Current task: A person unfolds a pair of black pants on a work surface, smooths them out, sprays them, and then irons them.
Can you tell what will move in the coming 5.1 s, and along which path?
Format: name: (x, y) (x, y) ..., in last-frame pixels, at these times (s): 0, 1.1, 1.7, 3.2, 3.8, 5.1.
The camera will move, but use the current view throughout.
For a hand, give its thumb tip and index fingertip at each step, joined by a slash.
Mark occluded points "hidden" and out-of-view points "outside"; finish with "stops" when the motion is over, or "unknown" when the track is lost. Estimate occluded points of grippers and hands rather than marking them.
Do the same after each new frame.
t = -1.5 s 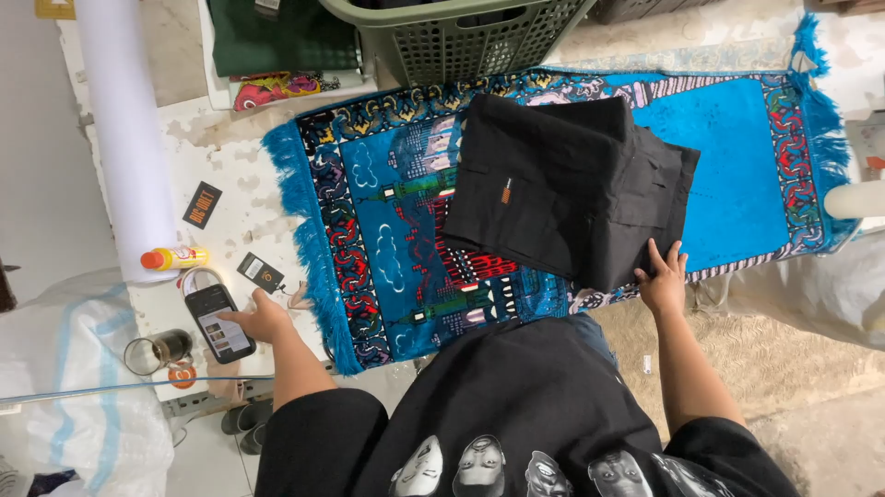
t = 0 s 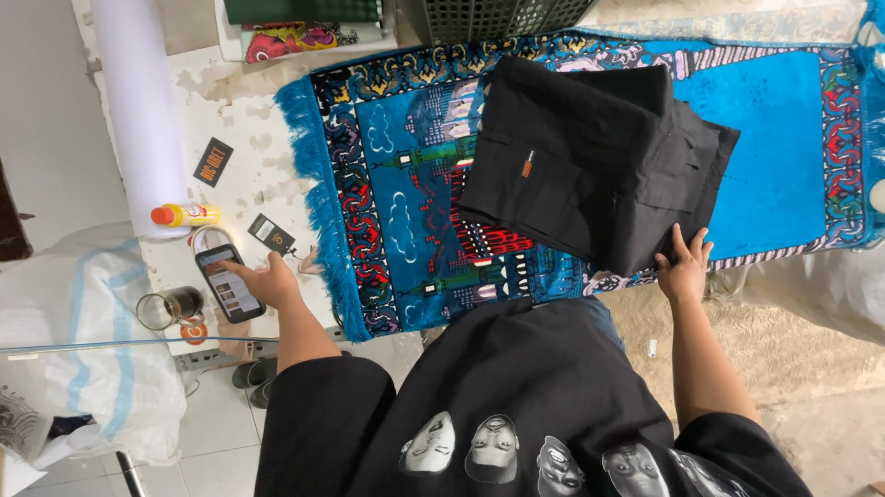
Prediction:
black short pants: (597, 163) (654, 190) (612, 229) (583, 204) (607, 238) (591, 228)
left hand: (272, 257)/(222, 264) (461, 241)/(455, 242) (498, 296)/(468, 293) (459, 222)/(439, 220) (489, 325)/(498, 319) (485, 249)/(464, 239)
right hand: (657, 255)/(676, 223) (814, 215)/(819, 204) (729, 249)/(727, 248) (707, 187)/(714, 182) (813, 262)/(744, 285) (737, 264)/(750, 252)

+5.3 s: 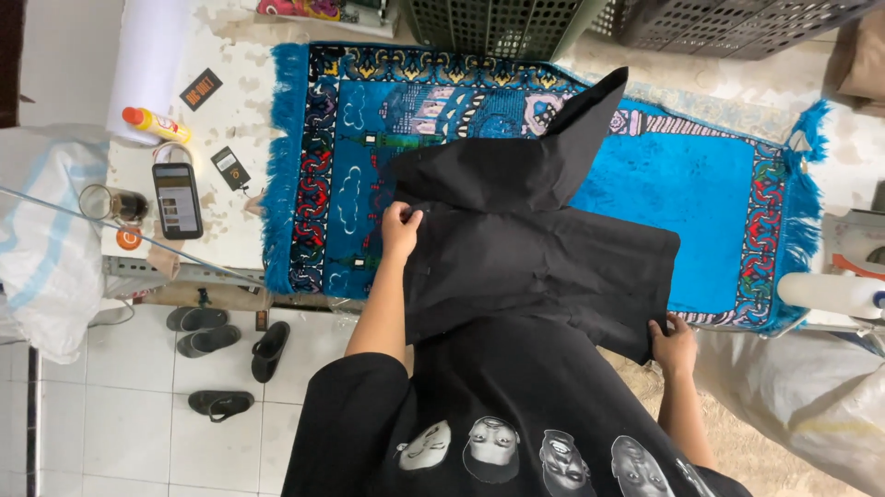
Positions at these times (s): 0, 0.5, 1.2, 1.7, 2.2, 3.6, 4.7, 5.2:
black short pants: (528, 237) (534, 233) (570, 231) (628, 236) (666, 238) (664, 255) (663, 251) (654, 244)
left hand: (421, 211)/(410, 208) (442, 190)/(444, 178) (575, 316)/(572, 306) (642, 304)/(630, 301) (681, 336)/(673, 319) (677, 331)/(675, 333) (695, 338)/(685, 318) (672, 314)/(664, 324)
right hand: (653, 320)/(669, 313) (655, 304)/(684, 285) (615, 312)/(603, 300) (683, 366)/(680, 353) (699, 340)/(702, 331) (700, 338)/(691, 344) (695, 328)/(703, 322) (673, 313)/(685, 298)

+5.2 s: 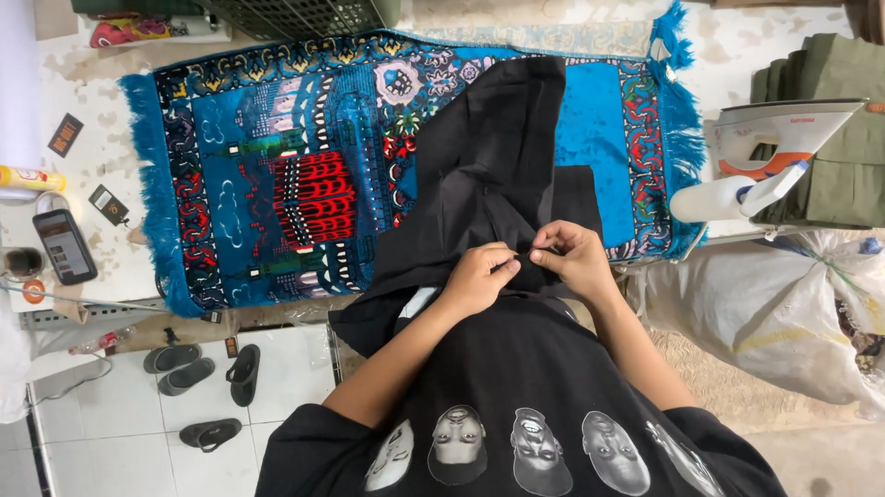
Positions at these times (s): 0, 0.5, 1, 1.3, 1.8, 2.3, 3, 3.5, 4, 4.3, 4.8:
left hand: (521, 261)/(518, 273) (513, 256)/(500, 275) (511, 263)/(516, 269) (509, 253)/(516, 265) (540, 265)/(530, 279) (540, 274)/(529, 288) (543, 275)/(533, 283) (541, 283)/(532, 267) (535, 280)/(524, 277) (530, 275)/(520, 274) (514, 245)/(524, 238)
right hand: (527, 260)/(535, 242) (526, 236)/(547, 229) (520, 240)/(536, 221) (517, 267)/(522, 253) (546, 285)/(550, 290) (543, 294)/(546, 299) (546, 280)/(550, 287) (533, 266)/(539, 262) (533, 264)/(539, 263) (526, 251)/(530, 255) (535, 239)/(534, 250)

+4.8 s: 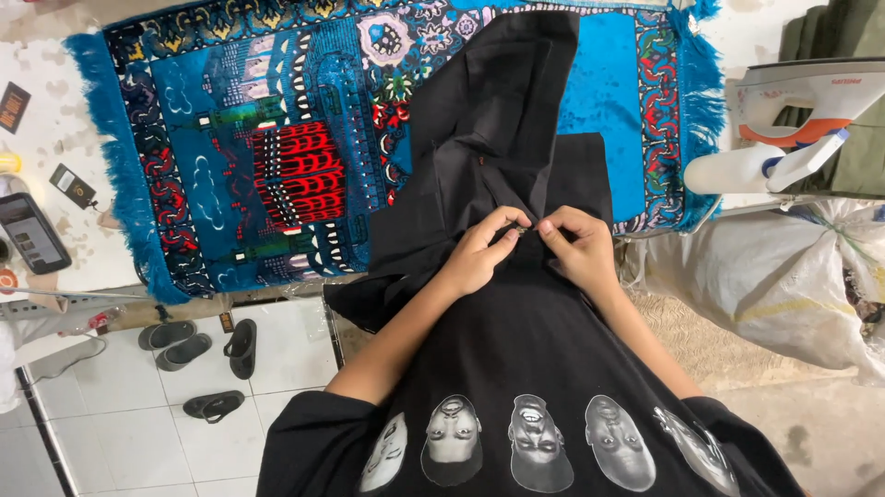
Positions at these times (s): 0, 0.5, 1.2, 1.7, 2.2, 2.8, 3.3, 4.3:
black short pants: (487, 159) (487, 159) (487, 163) (487, 161) (493, 161) (483, 163) (481, 176) (445, 189)
left hand: (519, 230)/(529, 221) (531, 253)/(533, 238) (518, 232)/(522, 233) (520, 231)/(529, 242) (524, 236)/(524, 244) (509, 259)/(492, 198) (417, 197)/(406, 180) (296, 216)/(266, 223)
right hand: (541, 222)/(539, 234) (531, 216)/(543, 189) (538, 211)/(515, 196) (527, 209)/(512, 188) (526, 206)/(512, 191) (555, 234)/(535, 225) (568, 205)/(558, 184) (617, 169)/(616, 164)

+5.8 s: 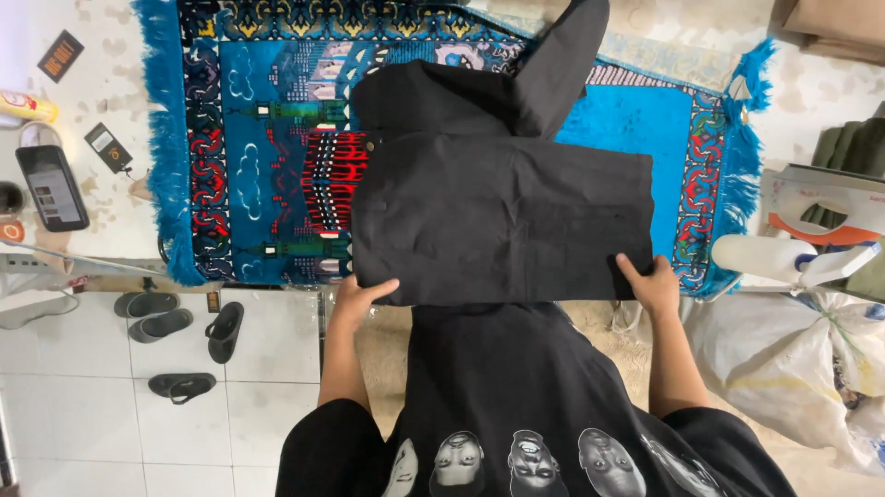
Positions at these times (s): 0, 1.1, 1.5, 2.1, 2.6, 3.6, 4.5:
black short pants: (501, 186) (498, 194) (499, 190) (509, 206) (503, 195) (500, 169) (496, 142)
left hand: (408, 282)/(382, 272) (328, 142)/(333, 163) (383, 115)/(366, 94) (385, 162)/(383, 183) (362, 177)/(306, 153) (325, 50)/(307, 80) (454, 81)/(441, 39)
right hand: (618, 259)/(645, 265) (609, 120)/(633, 95) (599, 73)/(618, 46) (642, 110)/(644, 133) (653, 102)/(659, 110) (679, 21)/(685, 47) (523, 90)/(540, 43)

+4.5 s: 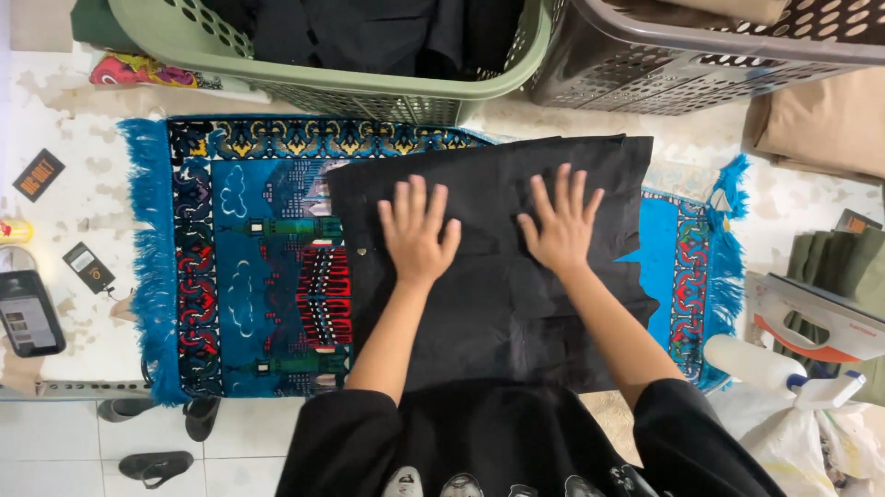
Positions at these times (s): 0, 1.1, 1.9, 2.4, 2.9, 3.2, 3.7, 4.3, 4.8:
black short pants: (495, 262) (492, 259) (498, 277) (496, 282) (507, 291) (509, 290) (506, 290) (505, 299) (502, 289)
left hand: (455, 220)/(442, 186) (413, 323)/(365, 314) (368, 398)/(368, 382) (360, 396)/(364, 389) (335, 370)/(342, 355) (336, 377)/(342, 364) (364, 401)/(368, 392) (354, 434)/(347, 422) (371, 367)/(351, 372)
right hand: (520, 216)/(535, 177) (611, 316)/(651, 311) (661, 345)/(664, 343) (634, 374)/(627, 360) (685, 327)/(672, 319) (680, 336)/(674, 317) (653, 384)/(643, 357) (646, 435)/(650, 417) (646, 357)/(681, 348)

